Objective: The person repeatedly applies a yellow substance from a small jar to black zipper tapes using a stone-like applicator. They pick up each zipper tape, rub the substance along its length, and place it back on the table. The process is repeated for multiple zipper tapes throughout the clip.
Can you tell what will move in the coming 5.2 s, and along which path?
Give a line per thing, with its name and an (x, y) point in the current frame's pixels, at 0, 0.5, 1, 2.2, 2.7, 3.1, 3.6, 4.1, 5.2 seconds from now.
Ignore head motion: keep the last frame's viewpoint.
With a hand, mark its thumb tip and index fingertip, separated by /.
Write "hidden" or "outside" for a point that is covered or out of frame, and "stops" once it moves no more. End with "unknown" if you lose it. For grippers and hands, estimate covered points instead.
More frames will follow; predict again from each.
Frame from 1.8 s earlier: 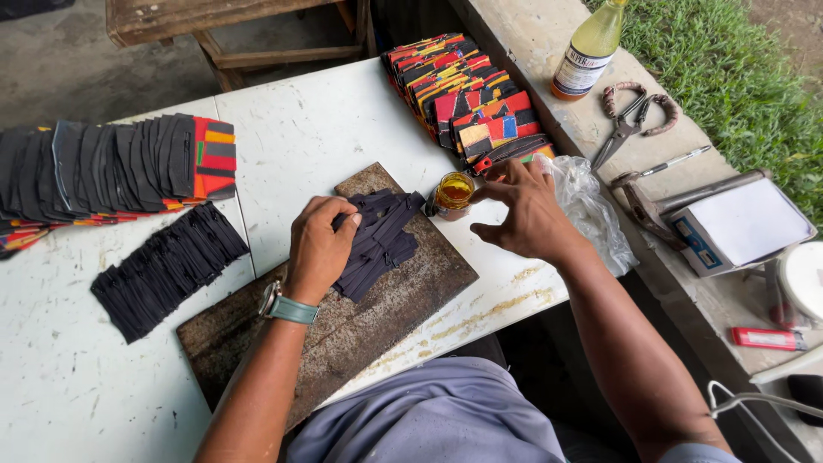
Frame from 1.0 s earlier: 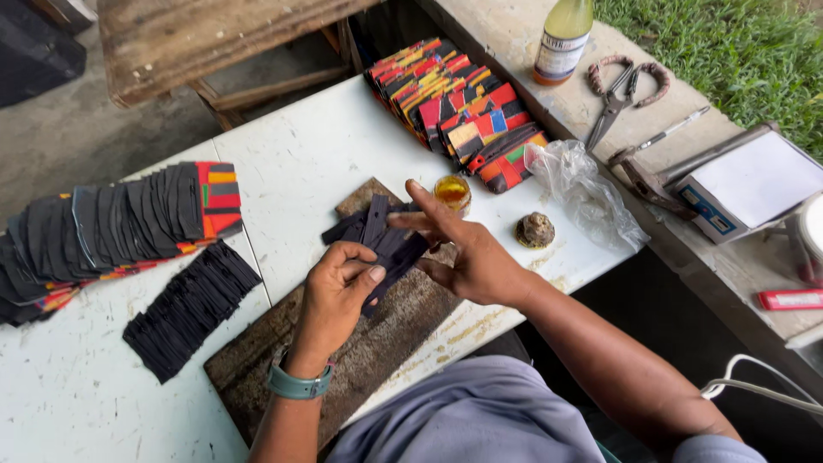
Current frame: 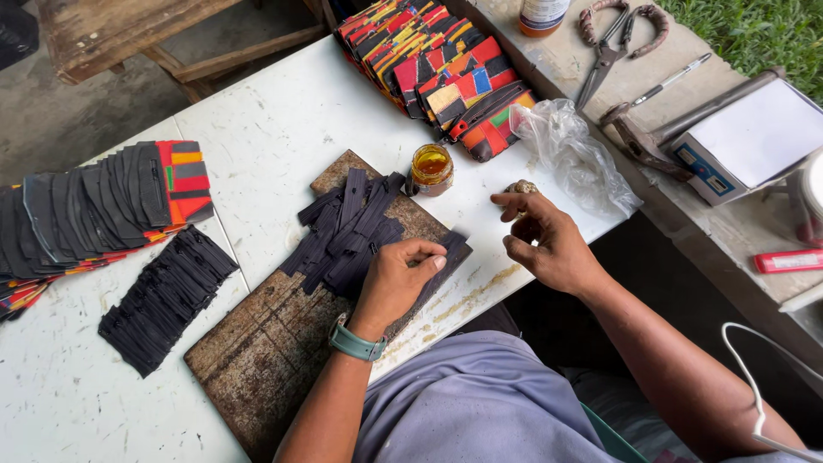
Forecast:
black zipper tape: (437, 265) (436, 269) (432, 268) (418, 279) stops
left hand: (442, 260)/(443, 253) (437, 273)/(439, 264) (435, 272)/(434, 264) (396, 300)/(386, 273) (390, 289)/(380, 276) (394, 285)/(389, 272) (406, 302)/(407, 273) (405, 299)/(410, 279) (405, 298)/(411, 280)
right hand: (509, 244)/(503, 218) (498, 266)/(470, 234) (481, 272)/(454, 239) (445, 171)/(417, 162) (457, 168)/(426, 166) (479, 179)/(438, 172) (481, 334)/(451, 254) (467, 349)/(430, 274) (441, 350)/(411, 301)

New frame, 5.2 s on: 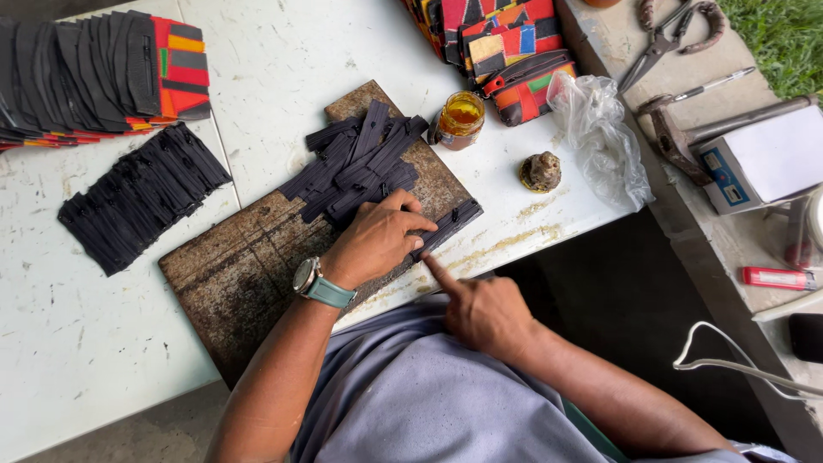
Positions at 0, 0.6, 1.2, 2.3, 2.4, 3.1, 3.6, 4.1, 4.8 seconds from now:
left hand: (421, 247)/(430, 231) (443, 218)/(458, 212) (450, 214)/(445, 209) (422, 234)/(407, 213) (421, 235)/(402, 213) (416, 235)/(400, 218) (414, 240)/(399, 228) (421, 236)/(406, 223) (421, 233)/(405, 223)
right hand: (449, 306)/(428, 252) (469, 289)/(445, 240) (474, 264)/(509, 198) (479, 203)/(501, 151) (476, 205)/(499, 152) (482, 115)/(452, 106) (508, 140)/(466, 120) (523, 147)/(478, 99) (504, 222)/(477, 195)

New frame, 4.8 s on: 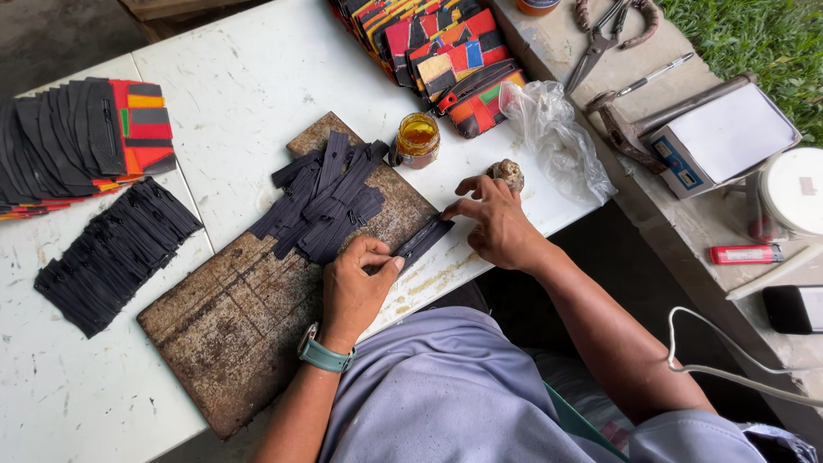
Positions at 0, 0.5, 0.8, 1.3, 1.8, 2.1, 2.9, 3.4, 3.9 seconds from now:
right hand: (480, 237)/(449, 214) (485, 274)/(456, 224) (468, 287)/(435, 245) (442, 148)/(427, 135) (460, 210)/(435, 161) (477, 313)/(458, 222) (445, 332)/(428, 253) (437, 314)/(414, 262) (439, 307)/(417, 261)

